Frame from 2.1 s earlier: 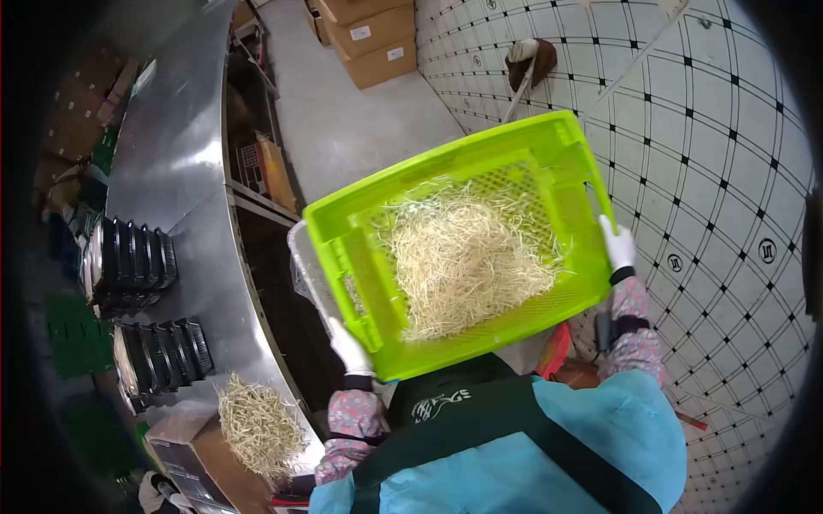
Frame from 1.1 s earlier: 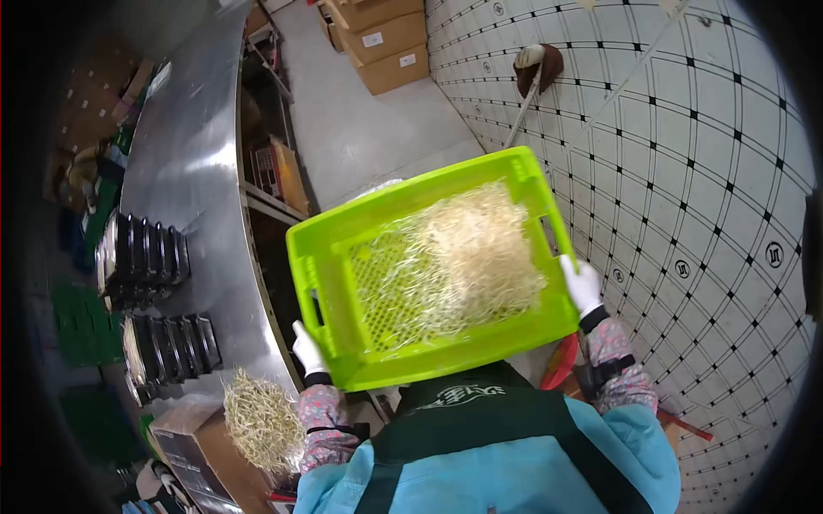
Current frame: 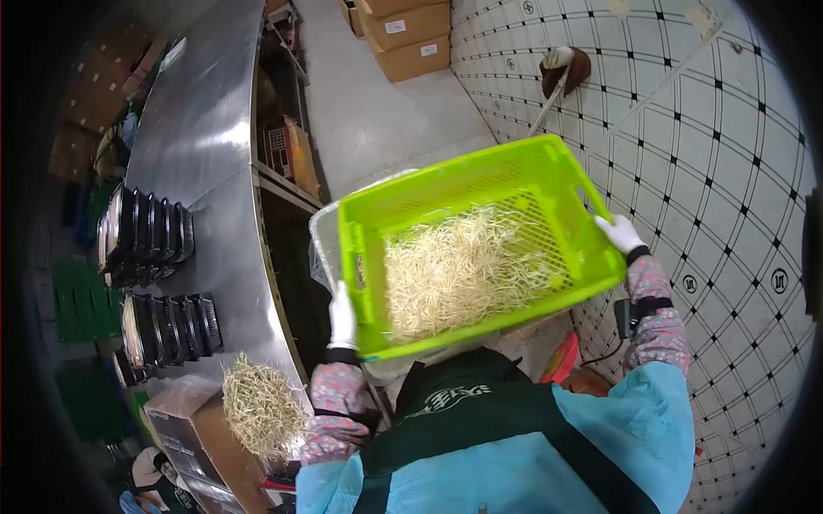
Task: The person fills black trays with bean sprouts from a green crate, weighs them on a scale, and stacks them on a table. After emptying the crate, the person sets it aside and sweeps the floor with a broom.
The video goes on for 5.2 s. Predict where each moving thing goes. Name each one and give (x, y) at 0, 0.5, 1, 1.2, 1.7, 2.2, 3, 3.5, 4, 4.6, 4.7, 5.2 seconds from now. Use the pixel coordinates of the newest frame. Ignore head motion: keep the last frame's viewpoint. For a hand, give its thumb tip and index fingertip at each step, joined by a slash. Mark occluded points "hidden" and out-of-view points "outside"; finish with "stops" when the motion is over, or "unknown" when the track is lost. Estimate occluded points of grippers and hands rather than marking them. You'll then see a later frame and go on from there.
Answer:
lime green plastic crate: (473, 251) (486, 250) (488, 256) (438, 264) (422, 268) (451, 243) (415, 279) stops
bunch of pale bean sprouts: (450, 274) (436, 260) (488, 262) (448, 267) (451, 270) (428, 258) (439, 276) (440, 272) (436, 274) (433, 261) (428, 255) (416, 249)
left hand: (329, 286)/(347, 289) (342, 296)/(358, 296) (342, 307)/(358, 309) (299, 318)/(324, 319) (283, 312)/(306, 309) (316, 315)/(336, 314) (300, 340)/(309, 342) (361, 331)/(339, 318) (435, 317)/(420, 319) (447, 297)/(449, 297) (433, 277)/(431, 278) (406, 256)/(417, 254)
right hand: (591, 221)/(595, 227) (610, 229)/(609, 240) (613, 228)/(616, 236) (566, 249)/(575, 254) (557, 254)/(564, 257) (585, 221)/(589, 226) (535, 263)/(540, 269) (505, 269)/(515, 245) (470, 300)/(491, 274) (453, 297)/(463, 284) (442, 281)/(454, 263) (411, 253)/(420, 243)

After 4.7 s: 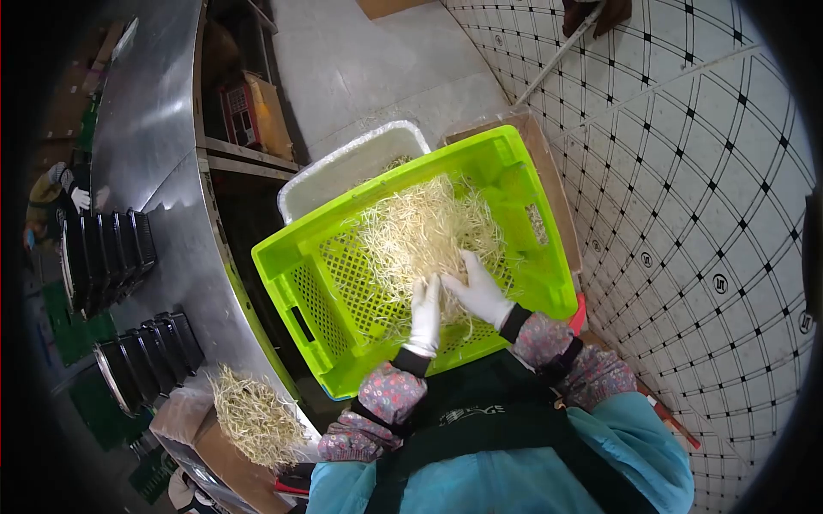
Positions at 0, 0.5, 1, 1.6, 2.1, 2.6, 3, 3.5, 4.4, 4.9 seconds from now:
bunch of pale bean sprouts: (424, 244) (408, 226) (415, 257) (424, 259) (425, 263) (413, 271) (407, 268) (413, 266) (417, 276) (384, 314)
left hand: (433, 276)/(430, 271) (396, 236)/(411, 229) (412, 325)/(371, 292) (409, 287)/(396, 258) (408, 299)/(417, 265) (393, 287)/(406, 285) (379, 308)/(386, 300) (346, 371)/(351, 356) outside outside
right hand: (445, 280)/(459, 252) (402, 237)/(413, 220) (445, 264)/(448, 208) (455, 261)/(440, 231) (436, 267)/(438, 219) (414, 311)/(414, 254) (416, 285)/(409, 243) (415, 299)/(413, 254) (416, 290)/(393, 262) (383, 343)/(347, 310)

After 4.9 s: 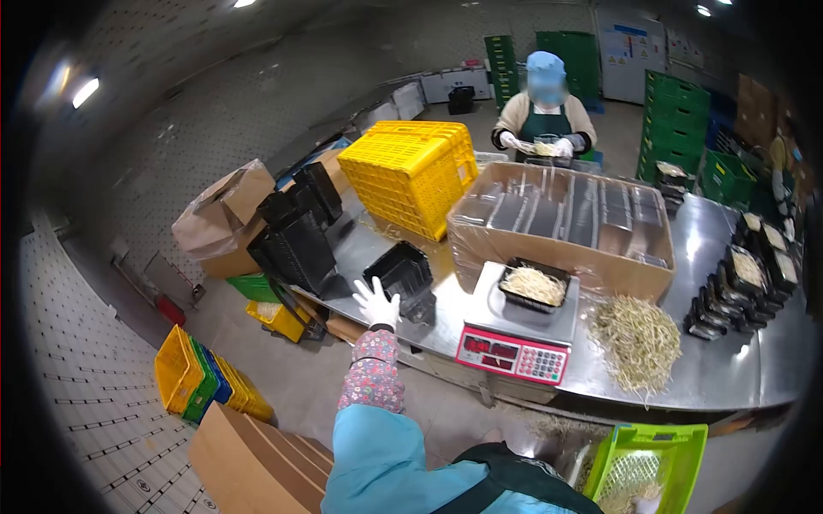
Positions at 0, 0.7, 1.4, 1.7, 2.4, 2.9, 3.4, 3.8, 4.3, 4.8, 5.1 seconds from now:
black plastic tray: (397, 274) (368, 226) (669, 413) (652, 401) (699, 378) (695, 375) stops
bunch of pale bean sprouts: (637, 497) (656, 470) (679, 430) (653, 397) (700, 376) (698, 376) (702, 379) (698, 381) (706, 380) stops
left hand: (397, 298)/(376, 281) (368, 258)/(361, 259) (649, 409)/(657, 407) (632, 410)/(632, 405) (684, 391)/(688, 384) (702, 375)/(710, 357) (702, 378)/(712, 361) (701, 378)/(710, 362) (703, 393)/(718, 367) (697, 384)/(709, 369) (700, 375)/(710, 364)
right hand: (632, 494)/(656, 480) (634, 449)/(640, 444) (670, 438)/(683, 425) (646, 403)/(661, 383) (694, 378)/(708, 361) (687, 375)/(695, 364) (706, 401)/(716, 385) (712, 394)/(710, 395) (674, 483)/(678, 483) (702, 372)/(718, 367) (705, 358)/(716, 364)

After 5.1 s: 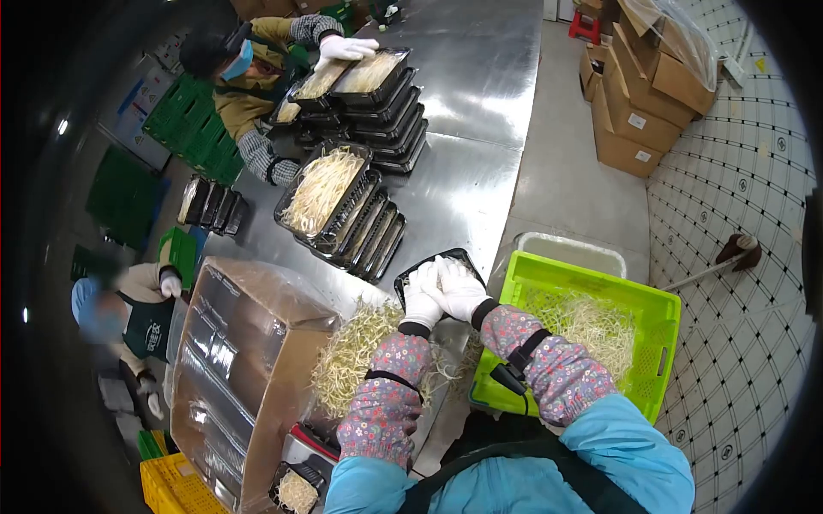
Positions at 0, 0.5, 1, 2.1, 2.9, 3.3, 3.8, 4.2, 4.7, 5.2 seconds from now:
bunch of pale bean sprouts: (589, 332) (589, 332) (625, 360) (626, 323) (615, 348) (591, 350) (592, 366) (584, 367) (540, 382) (551, 404)
left hand: (445, 285)/(437, 263) (455, 291)/(437, 258) (529, 387)/(532, 364) (586, 332)/(598, 318) (569, 370)/(574, 348) (563, 367)/(556, 363) (532, 421)/(529, 410) outside/(394, 513) outside outside
right hand: (426, 288)/(442, 256) (513, 347)/(518, 315) (652, 406)/(666, 398) (607, 340)/(609, 319) (600, 351)/(615, 327) (569, 371)/(577, 341) (584, 359)/(579, 351) (582, 355)/(577, 343) (547, 356)/(543, 342) (546, 374)/(544, 355)

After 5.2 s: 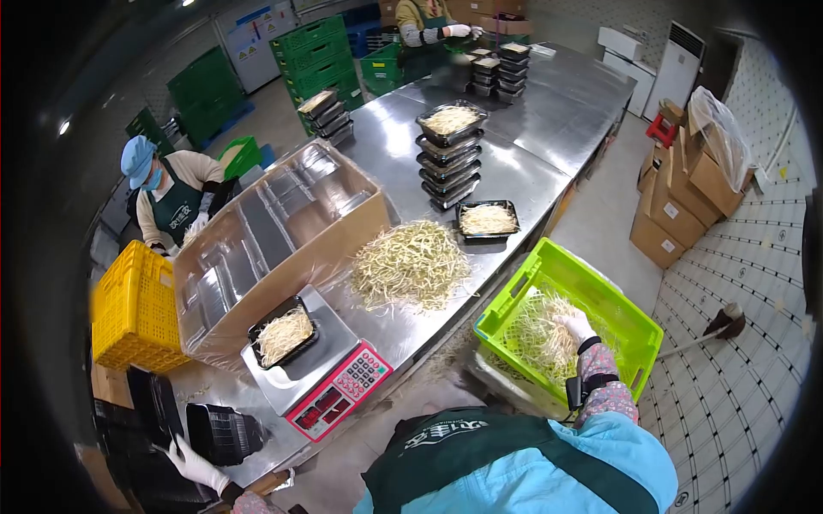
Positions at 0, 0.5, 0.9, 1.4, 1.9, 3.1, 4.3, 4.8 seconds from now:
black plastic tray: (156, 405) (550, 321) (565, 329) (575, 321) (553, 295) (550, 295) (492, 209) (492, 209)
bunch of pale bean sprouts: (558, 321) (541, 317) (566, 328) (582, 318) (550, 292) (550, 295) (491, 208) (491, 208)
left hand: (181, 435)/(178, 437) (525, 344)/(526, 338) (542, 348)/(543, 344) (551, 340)/(552, 333) (528, 313)/(527, 307) (527, 312)/(525, 306) (470, 233)/(464, 207) (372, 283)/(344, 289)
right hand: (553, 317)/(555, 304) (549, 324)/(541, 305) (594, 316)/(592, 286) (566, 325)/(566, 307) (560, 296)/(555, 282) (579, 270)/(583, 254) (550, 283)/(552, 264) (412, 230)/(418, 204)

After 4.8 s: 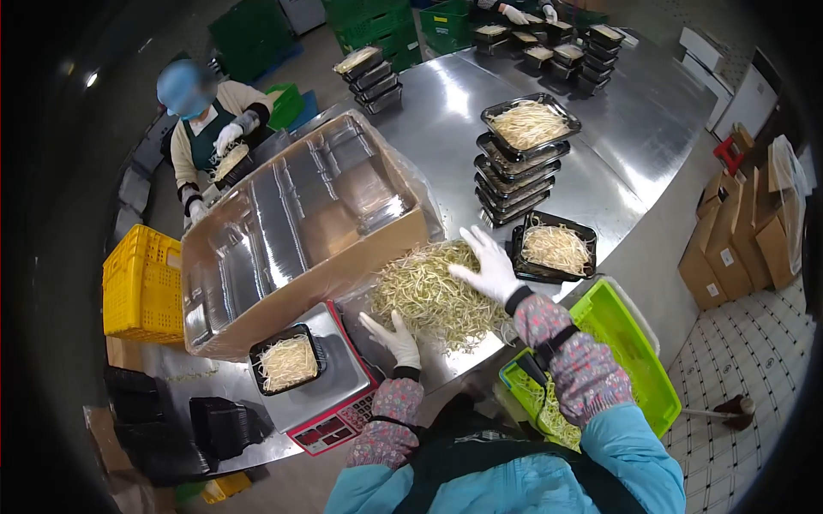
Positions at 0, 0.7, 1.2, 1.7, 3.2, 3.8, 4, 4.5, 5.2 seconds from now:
lime green plastic crate: (589, 373) (589, 373) (589, 373) (589, 373) (589, 373) (589, 373) (589, 373) (586, 391) (619, 410)
black plastic tray: (550, 258) (550, 258) (550, 258) (550, 258) (512, 260) (415, 280) stops
black plastic tray: (557, 247) (557, 247) (557, 247) (557, 247) (517, 250) (419, 273) stops
pile of greenish bean sprouts: (440, 293) (575, 391) (592, 388) (592, 388) (592, 388) (592, 388) (592, 388) (605, 408) (635, 432)
bunch of pale bean sprouts: (556, 247) (556, 247) (556, 247) (556, 247) (518, 249) (423, 273) stops
left hand: (395, 313)/(361, 313) (559, 416)/(554, 387) (430, 283)/(407, 271) (443, 272)/(427, 255) (488, 310)/(490, 300) (474, 328)/(475, 315) (522, 357)/(527, 343) (552, 340)/(544, 341) (602, 360)/(595, 364)
right hand: (453, 272)/(467, 232) (585, 389)/(588, 369) (565, 353)/(564, 338) (469, 259)/(479, 233) (531, 271)/(530, 262) (477, 289)/(476, 281) (609, 327)/(607, 320) (628, 462)/(624, 469) (648, 491)/(641, 496)

